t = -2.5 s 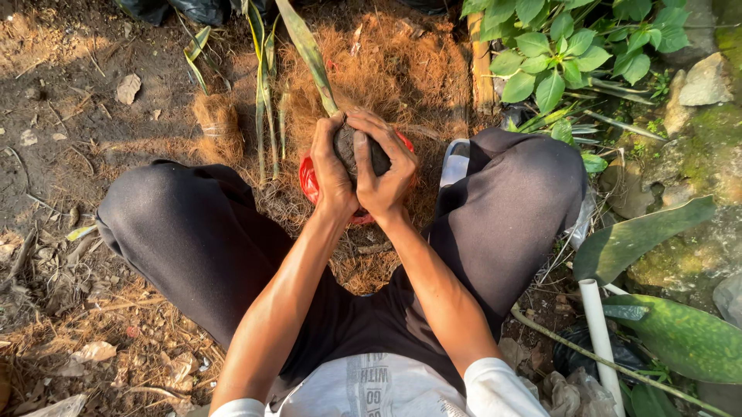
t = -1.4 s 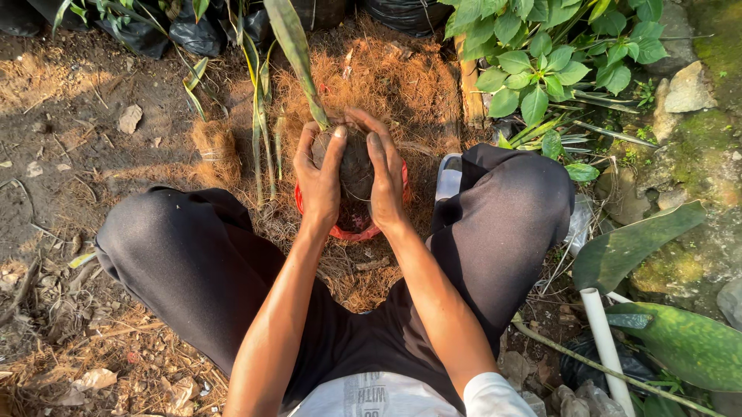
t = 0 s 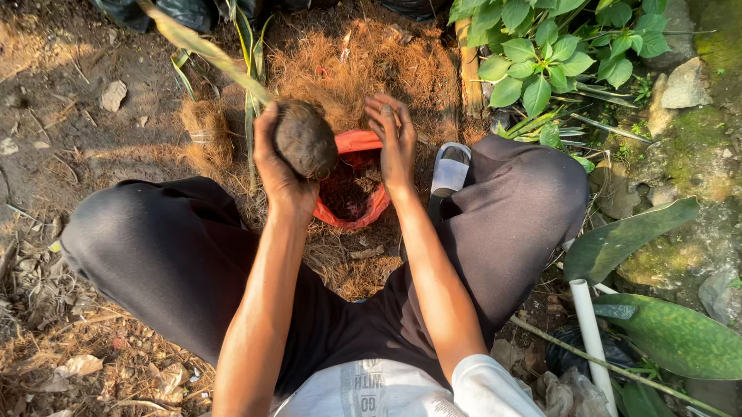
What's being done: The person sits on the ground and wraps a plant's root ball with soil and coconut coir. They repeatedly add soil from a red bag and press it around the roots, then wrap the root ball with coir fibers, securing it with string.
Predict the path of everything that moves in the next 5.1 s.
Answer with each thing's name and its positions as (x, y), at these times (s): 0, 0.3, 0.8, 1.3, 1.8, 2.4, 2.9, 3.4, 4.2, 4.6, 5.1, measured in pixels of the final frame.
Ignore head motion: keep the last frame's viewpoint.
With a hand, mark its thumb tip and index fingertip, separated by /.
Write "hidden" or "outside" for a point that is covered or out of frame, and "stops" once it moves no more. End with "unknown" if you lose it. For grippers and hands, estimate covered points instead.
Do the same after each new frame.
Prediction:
snake plant with soil root ball: (301, 139) (259, 140) (236, 149) (213, 158) (227, 157) (249, 154) (295, 141) (320, 146) (316, 152) (314, 150) (309, 151)
handful of dark soil: hidden hidden hidden hidden hidden (348, 150) (363, 135) hidden hidden hidden hidden
left hand: (270, 111)/(290, 102) (206, 111)/(242, 101) (180, 123)/(214, 113) (155, 141)/(190, 127) (176, 138)/(213, 130) (206, 134)/(230, 130) (261, 120)/(266, 114) (304, 127)/(303, 123) (280, 130)/(306, 124) (279, 124)/(302, 121) (274, 127)/(294, 123)
right hand: (386, 106)/(376, 93) (340, 139)/(340, 131) (345, 184)/(343, 178) (349, 199)/(339, 179) (353, 202)/(343, 184) (359, 143)/(353, 146) (374, 106)/(348, 100) (322, 142)/(340, 99) (332, 155)/(316, 118) (320, 169)/(318, 117) (319, 188)/(317, 122)

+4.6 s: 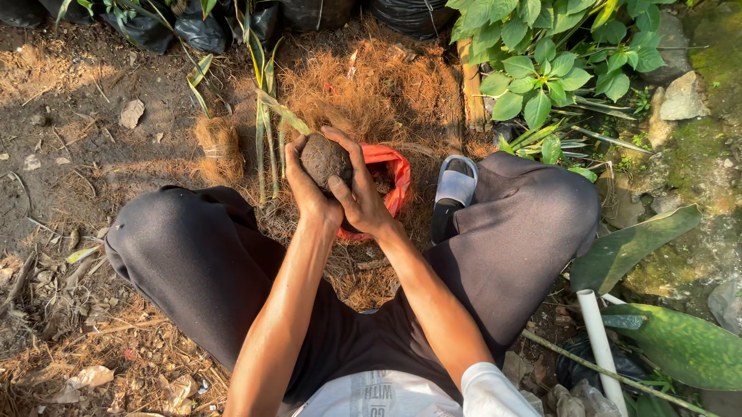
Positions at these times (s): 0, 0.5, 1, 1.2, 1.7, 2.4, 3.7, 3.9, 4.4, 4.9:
snake plant with soil root ball: (325, 162) (319, 164) (323, 168) (326, 167) (290, 159) (272, 157) (211, 90) (209, 92) (232, 97) (227, 104)
clump of coconut coir: hidden hidden hidden hidden hidden hidden (316, 108) (304, 102) (260, 46) (221, 86)
left hand: (291, 139)/(313, 135) (287, 141)/(305, 137) (287, 144)/(307, 142) (298, 147)/(313, 139) (245, 139)/(273, 127) (222, 137)/(261, 125) (171, 63)/(200, 67) (173, 72)/(197, 75) (186, 75)/(208, 82) (202, 85)/(208, 91)
right hand: (330, 180)/(329, 132) (329, 198)/(328, 136) (344, 181)/(328, 140) (349, 174)/(328, 137) (467, 126)/(454, 110) (400, 107)/(387, 104) (313, 131)/(307, 110) (303, 119)/(301, 104) (266, 53)/(271, 44) (249, 117)/(226, 80)

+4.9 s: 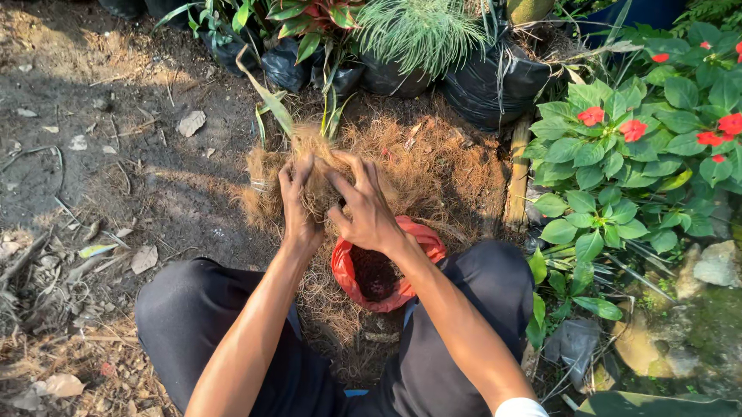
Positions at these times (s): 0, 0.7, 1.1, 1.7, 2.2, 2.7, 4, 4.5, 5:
snake plant with soil root ball: (318, 185) (326, 181) (324, 168) (349, 163) (329, 169) (325, 176) (286, 179) (306, 178) (364, 183)
clump of coconut coir: (319, 168) (330, 176) (325, 164) (337, 197) (322, 186) (316, 191) (275, 202) (294, 191) hidden
large clump of coconut coir: hidden hidden hidden hidden (411, 185) (411, 185) (378, 191) (382, 148) (385, 165)
left hand: (303, 165)/(298, 158) (338, 178)/(314, 147) (306, 170)/(297, 138) (296, 166)/(320, 169) (295, 159)/(315, 152) (289, 158)/(322, 147) (248, 172)/(278, 159) (273, 159)/(298, 151) (324, 163)/(348, 151)
right hand: (335, 208)/(328, 168) (343, 170)/(333, 140) (318, 166)/(328, 128) (388, 142)/(348, 136) (336, 169)/(339, 145) (351, 161)/(338, 149) (357, 221)/(357, 215) (400, 148)/(419, 137) (395, 152)/(415, 131)

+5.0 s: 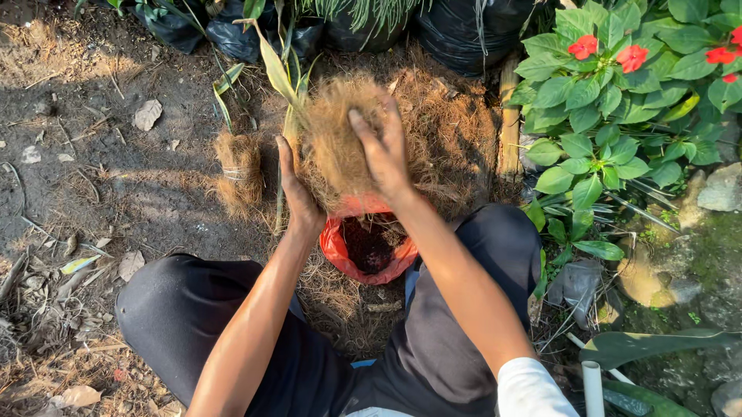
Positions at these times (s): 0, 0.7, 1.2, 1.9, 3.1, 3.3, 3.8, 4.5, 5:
snake plant with soil root ball: (327, 156) (328, 162) (326, 163) (317, 164) (307, 163) (313, 154) (323, 160) (301, 153) (315, 156)
large clump of coconut coir: (345, 133) (345, 135) (341, 139) (323, 155) (307, 163) (313, 151) (323, 160) (301, 150) (315, 156)
left hand: (277, 143)/(305, 124) (289, 152)/(297, 133) (260, 161)/(308, 139) (308, 163)/(281, 143) (274, 148)/(297, 138) (299, 149)/(291, 128) (276, 151)/(297, 148) (317, 147)/(283, 138) (282, 148)/(273, 130)
right hand: (352, 116)/(372, 88) (364, 107)/(389, 87) (355, 111)/(384, 77) (333, 130)/(331, 104) (334, 138)/(327, 122) (322, 148)/(326, 119) (350, 143)/(324, 141) (344, 150)/(338, 130) (351, 137)/(344, 132)

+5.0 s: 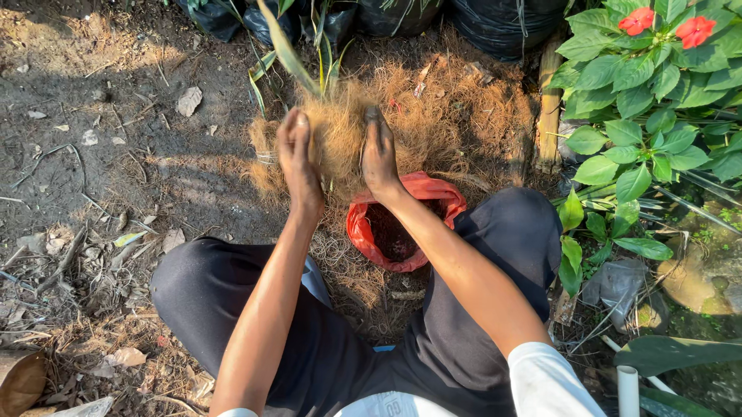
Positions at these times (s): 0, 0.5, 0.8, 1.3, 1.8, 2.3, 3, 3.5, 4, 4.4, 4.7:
snake plant with soil root ball: (335, 137) (311, 141) (334, 126) (326, 144) (324, 126) (306, 150) (361, 142) (380, 152) (380, 163) (379, 159) (374, 152)
large clump of coconut coir: (335, 137) (314, 137) (334, 126) (326, 144) (324, 126) (306, 150) (361, 142) (379, 155) (377, 165) (375, 162) (370, 156)
thin white string: hidden hidden hidden hidden hidden (333, 250) (333, 250) (333, 250) (325, 245) (323, 240) (314, 224)
left hand: (301, 127)/(294, 108) (290, 120)/(271, 127) (288, 116)/(317, 109) (286, 129)/(305, 116) (281, 132)/(282, 117) (275, 134)/(309, 124) (298, 203)/(297, 194) (305, 239)/(308, 229) (315, 244)/(318, 232) (313, 241)/(313, 238) (307, 206)/(307, 211)
right hand: (372, 118)/(366, 113) (363, 120)/(363, 85) (351, 113)/(350, 85) (350, 131)/(332, 111) (320, 126)/(340, 89) (311, 145)/(328, 119) (366, 132)/(362, 118) (379, 146)/(414, 141) (381, 156)/(389, 145) (375, 155)/(387, 142) (372, 149)/(380, 139)

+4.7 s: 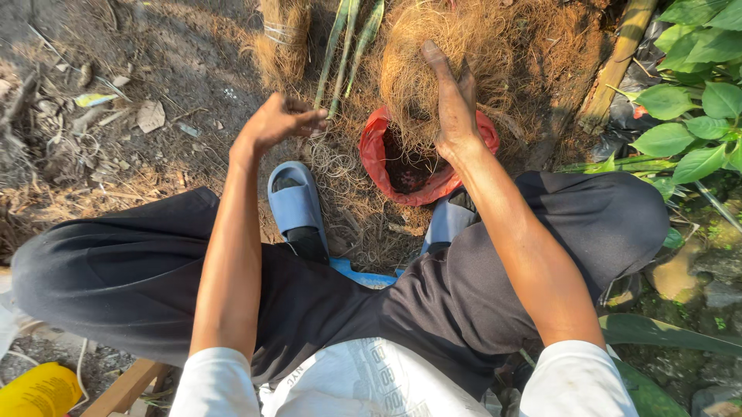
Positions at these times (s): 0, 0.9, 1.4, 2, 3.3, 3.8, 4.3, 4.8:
snake plant with soil root ball: (427, 64) (426, 25) (397, 55) (394, 57) (368, 61) (343, 48) (350, 64) (358, 68)
large clump of coconut coir: (420, 67) (423, 24) (395, 50) (391, 56) (367, 66) (343, 48) (352, 70) (360, 78)
thin white string: (322, 137) outside outside (371, 24) (369, 67) (355, 79) (346, 47) (368, 60)
left hand: (322, 113)/(320, 119) outside outside (378, 13)/(385, 9) (345, 55)/(349, 47) (307, 20)/(328, 14) (329, 42)/(332, 42) (355, 55)/(340, 31)
right hand: (430, 58)/(435, 47) (460, 11)/(449, 11) (410, 44)/(430, 49) (401, 48)/(429, 46) (412, 72)/(416, 23) (383, 82)/(379, 92) (397, 45)/(401, 68) (413, 55)/(424, 49)

